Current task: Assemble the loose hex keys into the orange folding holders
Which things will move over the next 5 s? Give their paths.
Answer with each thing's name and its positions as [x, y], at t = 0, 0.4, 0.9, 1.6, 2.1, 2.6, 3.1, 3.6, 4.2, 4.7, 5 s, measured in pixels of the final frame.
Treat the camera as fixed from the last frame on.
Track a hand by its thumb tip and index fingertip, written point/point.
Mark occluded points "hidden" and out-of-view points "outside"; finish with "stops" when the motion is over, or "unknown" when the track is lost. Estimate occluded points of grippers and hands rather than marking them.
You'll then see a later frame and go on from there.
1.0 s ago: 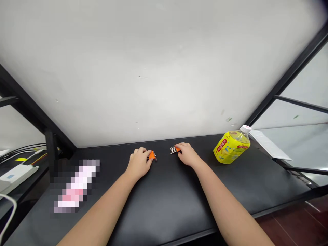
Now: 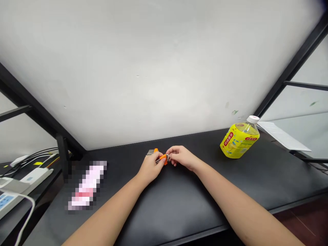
silver hex key: hidden hidden [168, 158] [173, 157] [173, 154] [173, 154] [173, 154] hidden hidden hidden hidden
right hand: [169, 158]/[167, 156] [179, 153]/[176, 152] [169, 160]/[167, 160] [181, 155]/[180, 155] [179, 151]/[175, 151] [173, 161]/[169, 159] [180, 157]/[177, 151] [170, 156]/[169, 157] [175, 159]/[173, 158] [178, 154]/[174, 150] [171, 157]/[170, 156]

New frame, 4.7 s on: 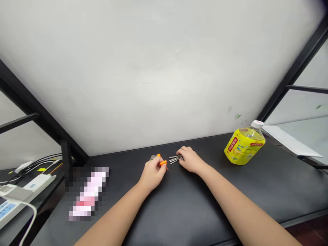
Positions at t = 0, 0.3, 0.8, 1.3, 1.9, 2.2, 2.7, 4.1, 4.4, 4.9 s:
silver hex key: hidden hidden hidden [173, 167] [175, 160] hidden hidden hidden hidden hidden
right hand: [182, 160]/[177, 155] [175, 162]/[173, 162] [172, 171]/[171, 170] [178, 169]/[178, 168] [182, 158]/[177, 157] [177, 160]/[175, 159] [176, 168]/[172, 166] [170, 167]/[169, 164] [178, 163]/[176, 163] [179, 159]/[174, 155]

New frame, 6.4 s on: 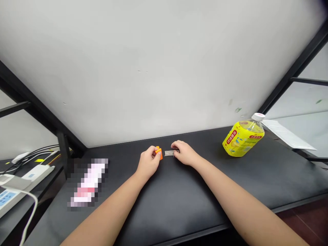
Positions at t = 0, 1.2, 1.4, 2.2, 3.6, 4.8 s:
orange hex key holder: [159, 153] [161, 152] [162, 153] [166, 159] [162, 153] [166, 158]
silver hex key: [171, 151] [169, 146] [170, 146] [167, 152] [162, 146] hidden
left hand: [161, 152]/[160, 155] [162, 149]/[161, 152] [164, 151]/[162, 154] [168, 157]/[167, 161] [163, 152]/[163, 155] [167, 156]/[166, 160]

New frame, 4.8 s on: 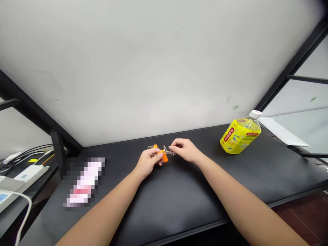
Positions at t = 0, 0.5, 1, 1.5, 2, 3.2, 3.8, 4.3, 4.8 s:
silver hex key: hidden hidden hidden hidden hidden [174, 150] [167, 148] [168, 152] hidden
left hand: [165, 154]/[164, 158] [164, 153]/[164, 156] [163, 151]/[162, 154] [163, 151]/[162, 155] [164, 152]/[162, 156] [163, 152]/[162, 156] [160, 149]/[160, 153] [163, 151]/[162, 155] [162, 151]/[162, 154]
right hand: [171, 149]/[173, 151] [176, 150]/[175, 151] [185, 149]/[183, 148] [177, 147]/[174, 150] [170, 150]/[171, 151] [181, 153]/[180, 153] [175, 147]/[171, 151] [171, 152]/[167, 156] [166, 152]/[166, 154]

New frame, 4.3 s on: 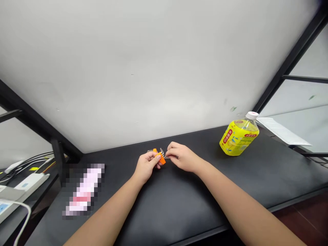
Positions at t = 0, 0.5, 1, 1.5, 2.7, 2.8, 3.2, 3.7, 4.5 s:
right hand: [170, 156]/[166, 160] [165, 156]/[165, 158] [175, 155]/[174, 157] [175, 158]/[175, 158] [174, 152]/[170, 155] [174, 151]/[170, 155] [173, 153]/[169, 157] [170, 156]/[168, 157] [163, 156]/[166, 159]

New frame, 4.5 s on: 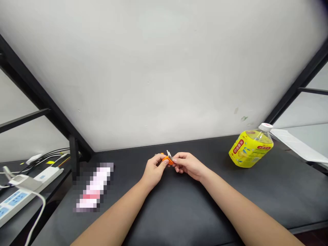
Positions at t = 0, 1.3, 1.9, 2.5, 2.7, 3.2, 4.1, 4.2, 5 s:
thin silver hex key: hidden [175, 165] [175, 165] [175, 165] [175, 165] [176, 166] [177, 166] [175, 160] [175, 157]
right hand: [172, 161]/[174, 164] [181, 161]/[179, 162] [182, 158]/[179, 163] [178, 162]/[177, 161] [175, 158]/[179, 162] [172, 159]/[177, 164] [186, 168]/[184, 169] [183, 165]/[181, 167] [181, 157]/[177, 160]

